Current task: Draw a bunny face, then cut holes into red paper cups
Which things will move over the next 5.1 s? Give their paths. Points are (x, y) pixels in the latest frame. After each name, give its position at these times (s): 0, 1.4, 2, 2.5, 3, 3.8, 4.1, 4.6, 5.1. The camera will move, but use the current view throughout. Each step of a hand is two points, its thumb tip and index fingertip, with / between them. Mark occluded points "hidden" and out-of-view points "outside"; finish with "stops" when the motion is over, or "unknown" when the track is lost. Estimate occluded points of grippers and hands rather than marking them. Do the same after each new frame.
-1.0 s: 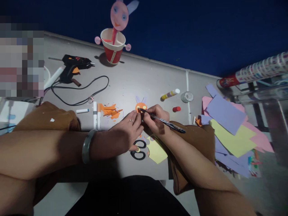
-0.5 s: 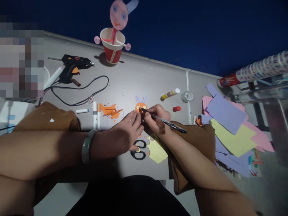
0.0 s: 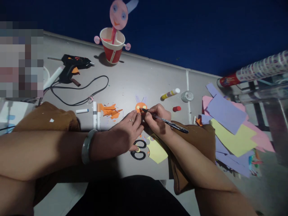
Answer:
black pen: (165, 121) (168, 120) (169, 120) (171, 120) (165, 122) stops
right hand: (148, 112)/(150, 114) (152, 111)/(154, 114) (153, 111)/(155, 114) (154, 111)/(157, 114) (147, 113)/(149, 115) stops

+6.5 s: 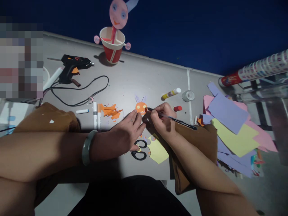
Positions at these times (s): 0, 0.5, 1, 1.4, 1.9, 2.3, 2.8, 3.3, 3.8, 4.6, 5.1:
black pen: (171, 119) (171, 119) (172, 119) (172, 118) (178, 120) (174, 120) (164, 120) (159, 120) stops
right hand: (154, 110)/(156, 113) (154, 111)/(155, 114) (155, 111)/(157, 114) (154, 110)/(156, 114) (159, 109)/(161, 110) (155, 109)/(157, 111) (146, 112)/(148, 113) (143, 113)/(144, 113) stops

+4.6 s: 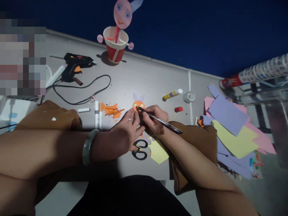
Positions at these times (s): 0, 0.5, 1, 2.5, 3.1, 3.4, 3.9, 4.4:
black pen: (159, 120) (160, 121) (161, 121) (162, 122) (168, 119) stops
right hand: (143, 113)/(144, 112) (143, 114)/(145, 113) (145, 113)/(146, 113) (146, 114)/(147, 114) (151, 111)/(152, 112) stops

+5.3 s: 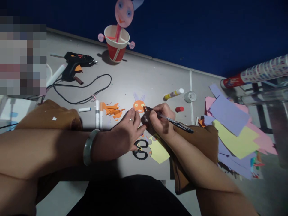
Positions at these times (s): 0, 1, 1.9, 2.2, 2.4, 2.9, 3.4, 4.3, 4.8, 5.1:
right hand: (153, 110)/(154, 112) (152, 111)/(154, 112) (152, 111)/(154, 112) (153, 110)/(154, 112) (152, 110)/(153, 112) (152, 110)/(153, 112) (153, 111)/(154, 112) (152, 111)/(154, 112) (150, 116)/(152, 116) (152, 111)/(154, 112)

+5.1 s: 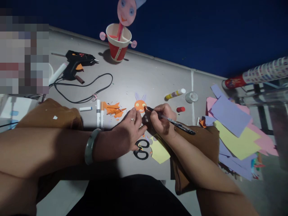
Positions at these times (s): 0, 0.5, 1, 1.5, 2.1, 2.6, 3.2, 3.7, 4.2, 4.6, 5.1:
black pen: (170, 120) (169, 120) (169, 120) (169, 120) (175, 123) (164, 122) (162, 121) stops
right hand: (153, 111)/(155, 112) (153, 111)/(154, 112) (153, 111)/(154, 113) (153, 111)/(154, 113) (157, 113)/(160, 112) (147, 115)/(149, 114) stops

